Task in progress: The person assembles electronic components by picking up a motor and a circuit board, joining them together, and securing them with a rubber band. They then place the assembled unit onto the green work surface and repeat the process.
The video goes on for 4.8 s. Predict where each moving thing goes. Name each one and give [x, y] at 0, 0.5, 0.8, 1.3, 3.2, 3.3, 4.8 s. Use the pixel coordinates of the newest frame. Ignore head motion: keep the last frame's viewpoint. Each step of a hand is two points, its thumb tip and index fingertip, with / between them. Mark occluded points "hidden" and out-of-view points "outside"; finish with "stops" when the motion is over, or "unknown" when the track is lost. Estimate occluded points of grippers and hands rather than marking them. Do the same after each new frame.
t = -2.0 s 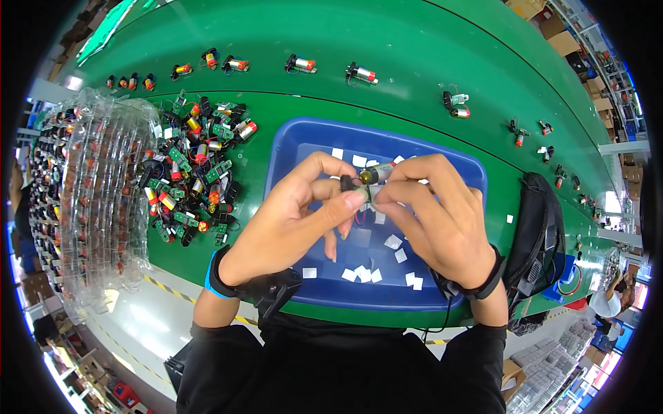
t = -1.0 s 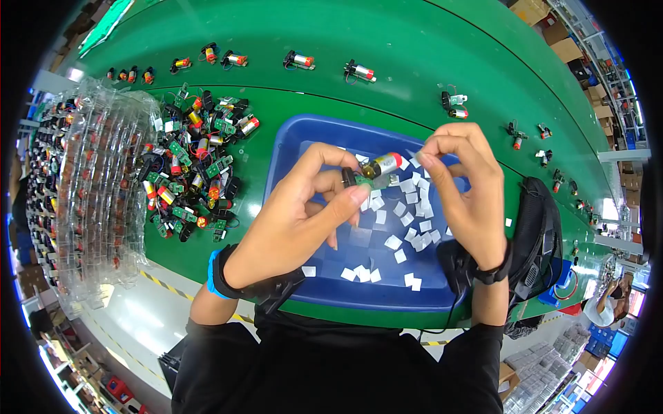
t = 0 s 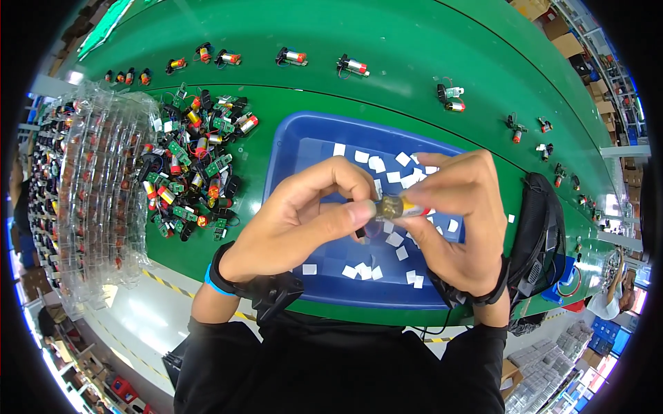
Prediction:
red-tipped cylinder and circuit board assembly: [390, 209] [371, 205] [368, 208] [380, 203] [411, 212] [413, 213] [425, 87]
left hand: [361, 205]/[359, 208] [361, 181]/[368, 185] [363, 210]/[381, 202] [373, 217]/[389, 204] [385, 223]/[391, 180] [385, 223]/[392, 181] [413, 171]/[409, 154]
right hand: [390, 222]/[406, 202] [395, 224]/[390, 212] [401, 230]/[396, 211] [410, 221]/[410, 212] [405, 217]/[397, 214] [404, 220]/[397, 216] [465, 108]/[465, 96]

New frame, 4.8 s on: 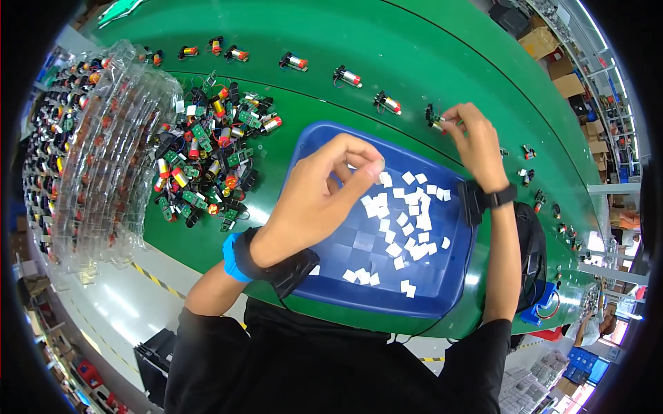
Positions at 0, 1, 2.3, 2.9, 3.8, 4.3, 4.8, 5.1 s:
red-tipped cylinder and circuit board assembly: [436, 119] [386, 189] [374, 202] [376, 213] [360, 206] [361, 205] [367, 199] [366, 208]
left hand: [375, 173]/[375, 160] [377, 224]/[381, 184] [357, 201]/[359, 195] [352, 200]/[354, 204] [350, 178]/[372, 191] [355, 220]/[368, 198] [368, 226]/[375, 185] [360, 227]/[361, 182]
right hand: [448, 128]/[450, 118] [402, 199]/[411, 186] [382, 210]/[389, 191] [391, 220]/[394, 210] [385, 234]/[384, 224] [390, 232]/[386, 222] [396, 223]/[401, 205] [377, 238]/[409, 196]

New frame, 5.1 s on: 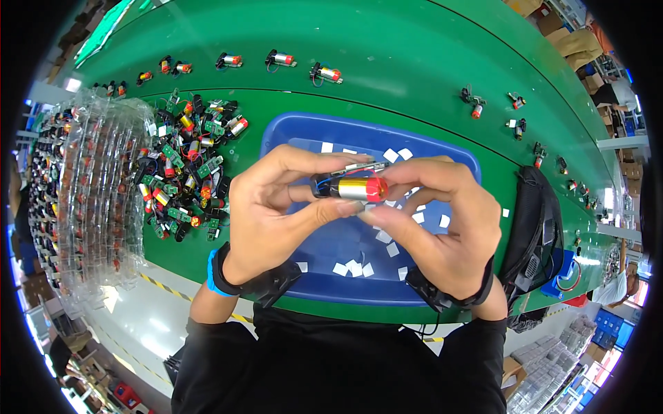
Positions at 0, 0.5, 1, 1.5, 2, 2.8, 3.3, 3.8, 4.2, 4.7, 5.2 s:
red-tipped cylinder and circuit board assembly: [350, 184] [344, 186] [348, 191] [355, 197] [373, 194] [399, 92] stops
red-tipped cylinder and circuit board assembly: hidden hidden hidden hidden hidden hidden [350, 134] [392, 167] [378, 181] [373, 174] [388, 200]
left hand: [351, 207]/[343, 160] [342, 211]/[332, 166] [349, 214]/[345, 168] [350, 213]/[351, 174] [374, 193]/[380, 177] [219, 135]/[226, 109] [327, 157]/[328, 141] [373, 197]/[372, 169] [369, 182]/[373, 181] [369, 177]/[368, 171] [380, 203]/[375, 195]
right hand: [371, 215]/[395, 165] [365, 202]/[375, 180] [363, 203]/[373, 185] [362, 206]/[367, 194] [396, 204]/[403, 175] [406, 98]/[410, 76] [383, 193]/[388, 160] [403, 185]/[404, 174] [411, 218]/[405, 209] [428, 157]/[428, 140] [405, 213]/[398, 175]

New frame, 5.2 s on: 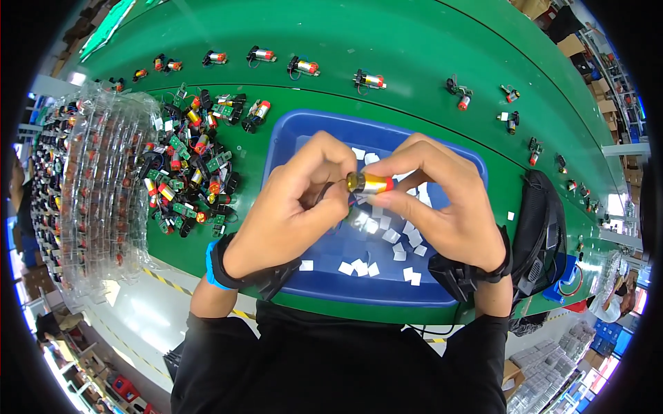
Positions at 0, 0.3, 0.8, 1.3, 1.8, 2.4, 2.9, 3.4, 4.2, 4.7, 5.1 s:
red-tipped cylinder and circuit board assembly: [363, 185] [377, 190] [368, 200] [371, 190] [378, 182] [387, 189] [392, 191] [392, 207] [390, 205] [391, 205] [404, 179]
left hand: [354, 189]/[350, 182] [358, 213]/[365, 183] [357, 205]/[370, 172] [365, 184]/[382, 167] [372, 201]/[389, 168] [384, 205]/[388, 169] [377, 202]/[369, 164] [385, 232]/[362, 185] [380, 227]/[372, 182] [373, 212]/[382, 178] [371, 188]/[385, 181]
right hand: [380, 200]/[370, 160] [403, 200]/[393, 173] [390, 224]/[384, 201] [402, 218]/[391, 208] [409, 195]/[407, 183] [410, 198]/[415, 187] [392, 219]/[413, 191] [388, 207]/[413, 217] [376, 234]/[390, 206] [396, 218]/[401, 182] [421, 194]/[434, 156]

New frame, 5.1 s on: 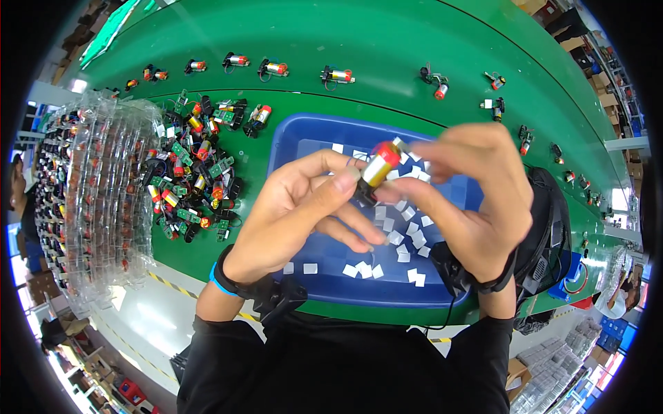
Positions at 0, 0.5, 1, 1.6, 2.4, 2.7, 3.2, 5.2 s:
red-tipped cylinder and circuit board assembly: [377, 171] [373, 162] [370, 173] [360, 163] [297, 69] stops
red-tipped cylinder and circuit board assembly: [435, 82] [435, 82] [435, 82] [435, 82] [435, 82] [424, 79] [350, 175] [337, 177]
left hand: [352, 182]/[368, 175] [350, 175]/[352, 171] [347, 171]/[357, 184] [341, 158]/[360, 164] [370, 182]/[382, 175] [370, 177]/[381, 176] [348, 160]/[367, 188] [336, 183]/[338, 189]
right hand: [401, 185]/[408, 148] [385, 191]/[388, 177] [375, 191]/[383, 178] [408, 181]/[409, 147] [408, 70]/[410, 55] [414, 74]/[417, 55] [387, 208]/[375, 199] [407, 140]/[410, 129]

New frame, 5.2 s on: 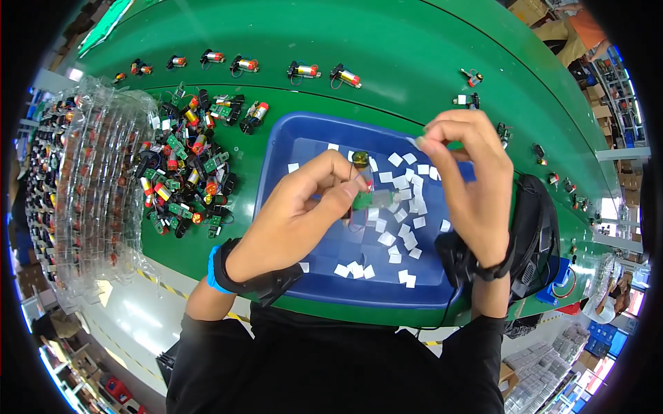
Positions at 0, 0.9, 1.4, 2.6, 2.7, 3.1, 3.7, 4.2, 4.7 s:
red-tipped cylinder and circuit board assembly: [360, 184] [385, 190] [358, 184] [352, 174] [356, 178] [357, 180] [355, 184] [354, 187] [344, 213]
left hand: [352, 190]/[353, 196] [362, 205]/[369, 186] [349, 181]/[368, 163] [350, 195]/[353, 151] [353, 197]/[354, 151] [350, 201]/[352, 154] [352, 210]/[345, 162] [352, 208]/[351, 166] [335, 226]/[354, 204]
right hand: [423, 151]/[428, 141] [402, 206]/[399, 171] [388, 217]/[385, 196] [388, 210]/[411, 180] [375, 217]/[396, 184] [370, 202]/[381, 177] [371, 196]/[366, 182] [371, 204]/[369, 194] [365, 243]/[369, 196]

